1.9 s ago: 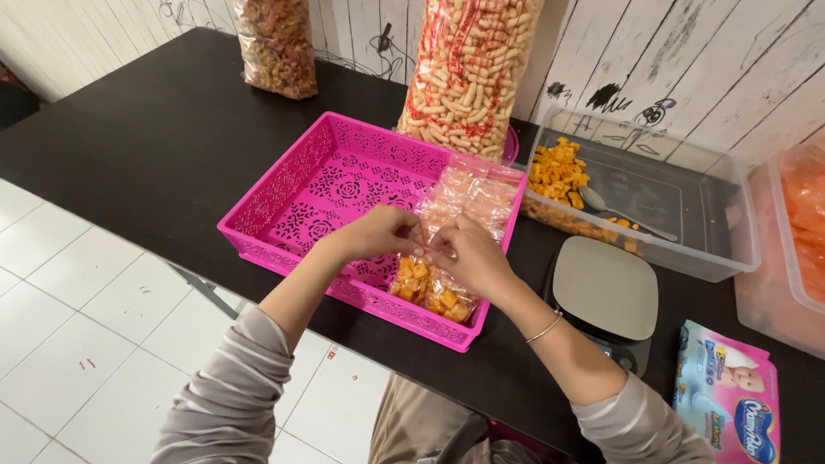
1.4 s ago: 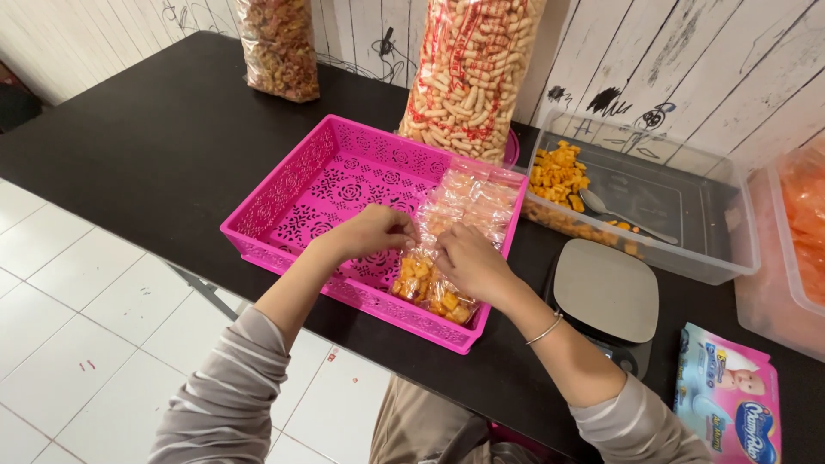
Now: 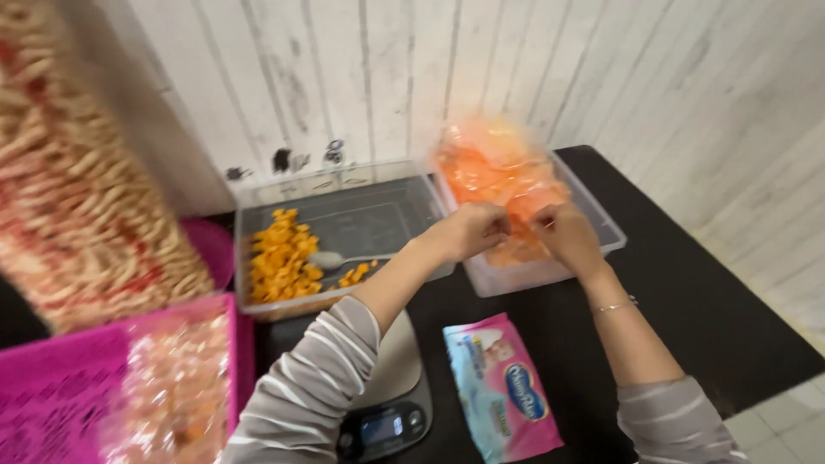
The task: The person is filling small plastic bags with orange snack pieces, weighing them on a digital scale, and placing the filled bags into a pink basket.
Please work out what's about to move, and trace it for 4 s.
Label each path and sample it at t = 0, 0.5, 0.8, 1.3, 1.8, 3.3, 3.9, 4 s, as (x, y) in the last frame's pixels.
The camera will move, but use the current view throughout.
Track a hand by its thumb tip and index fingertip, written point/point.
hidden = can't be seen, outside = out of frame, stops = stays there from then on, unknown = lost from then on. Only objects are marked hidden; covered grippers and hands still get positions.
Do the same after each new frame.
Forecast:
left hand: (507, 240)/(506, 232) (503, 272)/(503, 256) (507, 258)/(508, 254) (506, 252)/(507, 249) (514, 232)/(518, 221) (531, 221)/(526, 208) (519, 197)/(518, 209) (517, 200)/(514, 207)
right hand: (532, 225)/(532, 219) (529, 266)/(526, 240) (522, 265)/(523, 240) (539, 270)/(526, 238) (529, 220)/(524, 220) (566, 176)/(562, 186) (564, 180)/(566, 180) (565, 180)/(568, 178)

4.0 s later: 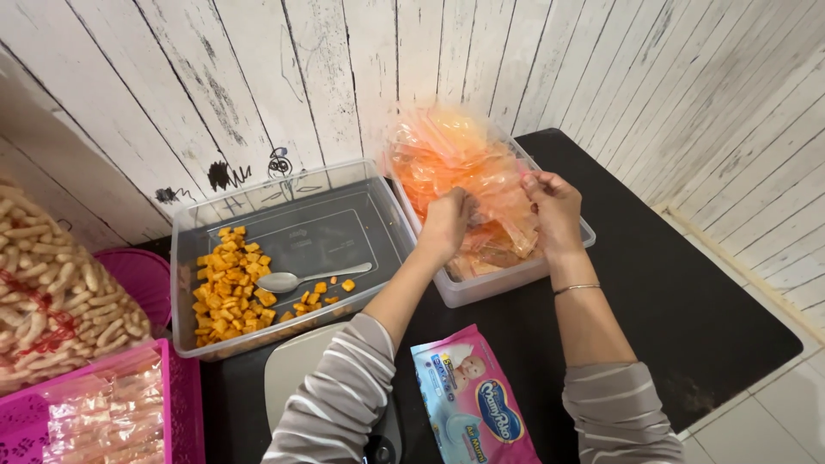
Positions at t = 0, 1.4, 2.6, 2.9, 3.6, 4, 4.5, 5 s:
small clear zip bag: hidden hidden hidden hidden hidden (528, 197) (510, 192) (409, 186)
left hand: (475, 200)/(473, 207) (474, 212)/(478, 202) (463, 228)/(476, 212) (463, 233)/(476, 208) (471, 240)/(469, 221) (469, 235)/(472, 211) (486, 192)/(484, 220) (416, 208)/(391, 171)
right hand: (523, 177)/(525, 174) (509, 243)/(522, 219) (480, 200)/(475, 190) (500, 214)/(490, 198) (510, 194)/(505, 190) (553, 157)/(538, 166) (515, 184)/(512, 177) (431, 196)/(434, 185)

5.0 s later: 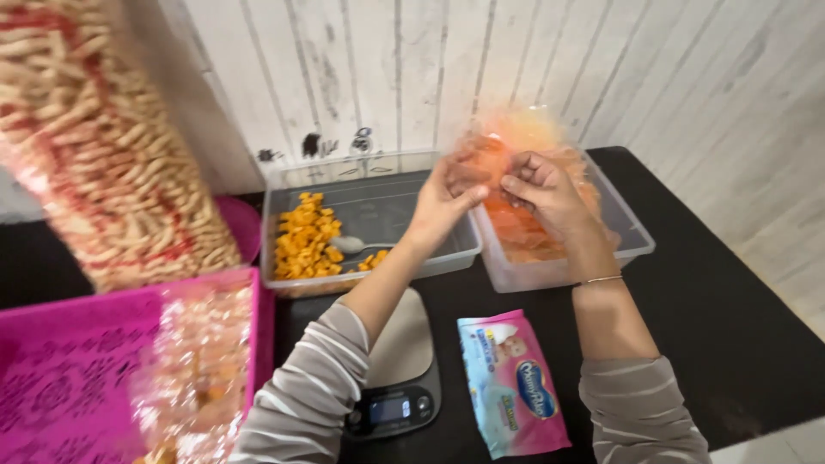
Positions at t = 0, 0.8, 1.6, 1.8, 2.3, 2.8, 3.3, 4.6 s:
small clear zip bag: (485, 168) (376, 223) (366, 226) (366, 227) (375, 226) stops
left hand: (489, 186)/(470, 153) (371, 223)/(358, 202) (372, 229)/(352, 203) (373, 233)/(355, 204) (365, 226)/(361, 201) (361, 226)/(362, 209) (362, 225)/(362, 220) (389, 249)/(374, 210)
right hand: (503, 180)/(507, 170) (387, 224)/(385, 217) (375, 227)/(372, 217) (372, 235)/(372, 222) (384, 225)/(383, 227) (383, 225)/(383, 227) (378, 229)/(382, 221) (376, 235)/(375, 218)

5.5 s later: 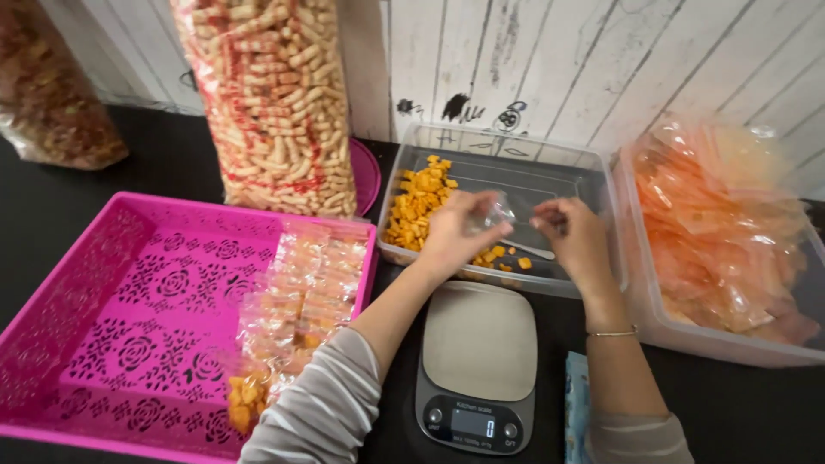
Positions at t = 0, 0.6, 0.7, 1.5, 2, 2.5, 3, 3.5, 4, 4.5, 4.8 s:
small clear zip bag: (491, 214) (446, 183) (453, 189) (462, 195) (461, 197) (464, 197) (469, 212) stops
metal spoon: (522, 247) (491, 233) (498, 225) (555, 226) (506, 239) (544, 211) (536, 207) (529, 209) (525, 210) (527, 205) (538, 203)
left hand: (510, 232)/(496, 199) (471, 195)/(432, 156) (478, 202)/(442, 160) (486, 209)/(457, 172) (486, 210)/(459, 173) (489, 216)/(464, 173) (491, 238)/(478, 193) (486, 241)/(472, 192) (484, 242)/(473, 201) (490, 236)/(475, 199) (487, 232)/(471, 197)
right hand: (530, 223)/(536, 213) (539, 249)/(538, 239) (535, 231)/(530, 214) (605, 190)/(583, 204) (542, 214)/(523, 221) (610, 199)/(589, 198) (604, 194)/(580, 196) (596, 189)/(570, 194) (573, 187)/(554, 198) (549, 193)/(544, 198) (560, 193)/(558, 194)

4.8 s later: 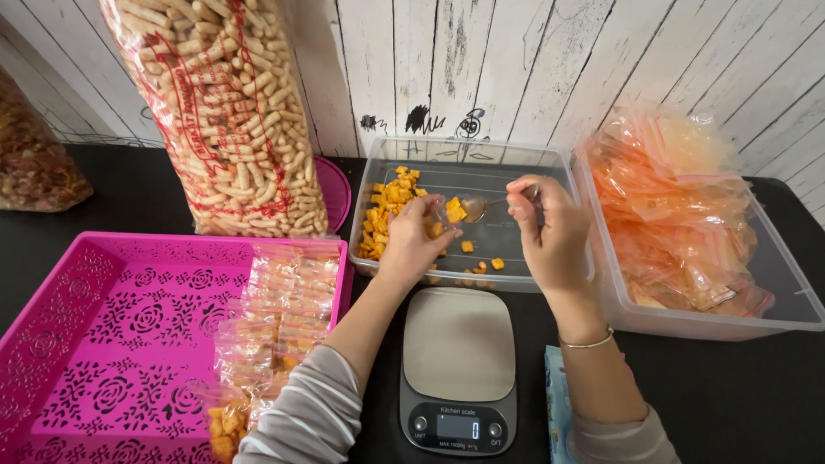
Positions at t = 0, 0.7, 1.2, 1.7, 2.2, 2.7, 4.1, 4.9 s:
small clear zip bag: (434, 222) (420, 209) (411, 203) (406, 199) (424, 207) (431, 213) (409, 204) (390, 197)
metal spoon: (491, 202) (521, 191) (456, 230) (464, 237) (513, 191) (490, 185) (460, 232) (458, 239)
left hand: (457, 235)/(438, 203) (443, 210)/(423, 192) (435, 201)/(409, 181) (427, 198)/(397, 175) (447, 211)/(420, 184) (455, 218)/(426, 191) (432, 202)/(402, 179) (406, 190)/(375, 170)
right hand: (512, 191)/(511, 192) (588, 174)/(572, 176) (497, 208)/(478, 214) (507, 214)/(488, 218) (580, 186)/(559, 185) (553, 178)/(533, 183) (508, 212)/(489, 216) (501, 218)/(484, 223)

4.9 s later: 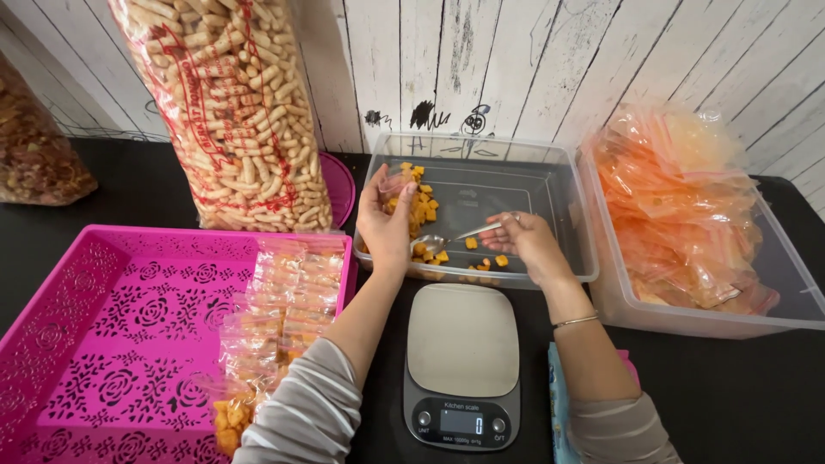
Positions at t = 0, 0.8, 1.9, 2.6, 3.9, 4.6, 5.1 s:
small clear zip bag: (394, 193) (424, 203) (433, 210) (455, 219) (467, 226) (470, 222) (474, 219)
metal spoon: (462, 236) (485, 176) (480, 235) hidden hidden hidden hidden
left hand: (411, 186)/(380, 166) (448, 207)/(416, 181) (467, 220)/(443, 202) (472, 219)/(456, 198) (471, 220)/(464, 216) (479, 237)/(469, 211) (466, 221)/(462, 210)
right hand: (506, 215)/(488, 220) (547, 184)/(527, 178) (513, 239)/(515, 234) (456, 243)/(462, 221) (459, 233)/(465, 214) (466, 227)/(473, 205) (464, 239)/(471, 199)

